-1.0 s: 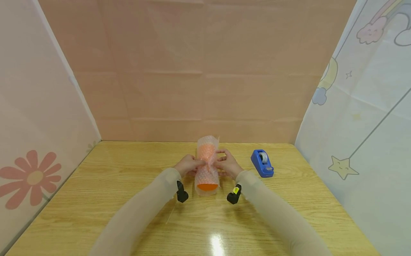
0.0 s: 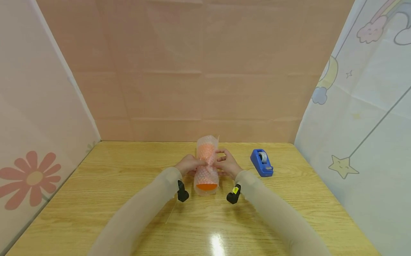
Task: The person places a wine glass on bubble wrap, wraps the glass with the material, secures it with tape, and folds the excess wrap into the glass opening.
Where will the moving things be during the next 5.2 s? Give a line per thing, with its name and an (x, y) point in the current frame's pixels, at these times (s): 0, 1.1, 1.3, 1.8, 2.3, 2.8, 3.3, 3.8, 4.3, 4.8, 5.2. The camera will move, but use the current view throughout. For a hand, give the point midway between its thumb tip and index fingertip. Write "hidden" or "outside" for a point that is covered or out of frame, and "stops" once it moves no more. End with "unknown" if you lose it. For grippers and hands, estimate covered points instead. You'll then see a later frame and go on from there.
right hand: (217, 159) (217, 160) (216, 159) (217, 158) (217, 157) (217, 157) (218, 156) (241, 145) (279, 163) (273, 174) (272, 172)

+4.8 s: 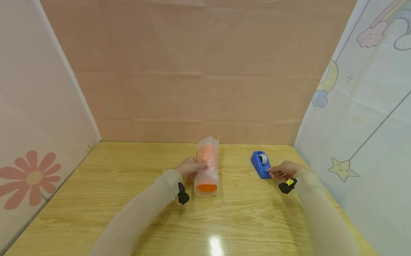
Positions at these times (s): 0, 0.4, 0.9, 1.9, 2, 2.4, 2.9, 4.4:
right hand: (274, 175) (273, 173) (274, 174) (276, 171) (275, 170) (275, 166) (274, 168) (277, 171)

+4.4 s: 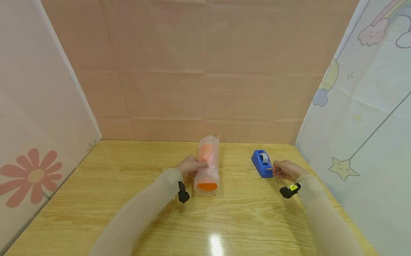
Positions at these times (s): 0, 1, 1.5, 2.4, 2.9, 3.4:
strip of clear tape: (272, 166) (271, 171) (270, 171) (271, 174) (248, 162) hidden
right hand: (277, 170) (275, 176) (274, 178) (275, 180) (254, 165) unknown

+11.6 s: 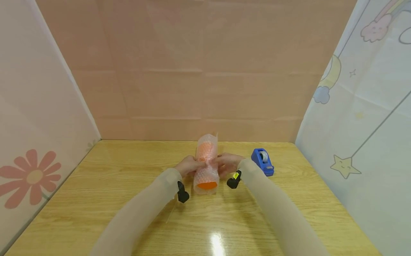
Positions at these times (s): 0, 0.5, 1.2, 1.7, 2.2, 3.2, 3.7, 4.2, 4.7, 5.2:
orange wine glass in bubble wrap: (207, 164) (206, 164) (210, 149) (212, 144) (210, 146) (209, 151) stops
left hand: (208, 167) (207, 165) (209, 152) (209, 149) (209, 151) (208, 156) (208, 156) (208, 156) (207, 151) (208, 133)
right hand: (212, 164) (213, 163) (218, 147) (220, 144) (220, 147) (218, 152) stops

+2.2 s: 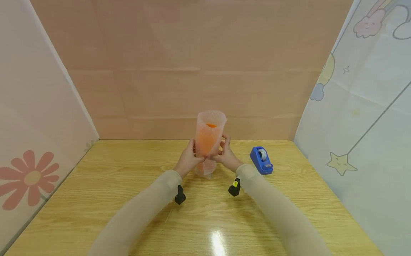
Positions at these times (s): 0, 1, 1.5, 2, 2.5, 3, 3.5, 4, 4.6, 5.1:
left hand: (206, 151) (206, 155) (206, 156) (206, 156) (204, 151) (205, 132) (208, 140) (208, 139) (206, 136) (206, 135)
right hand: (217, 146) (216, 151) stops

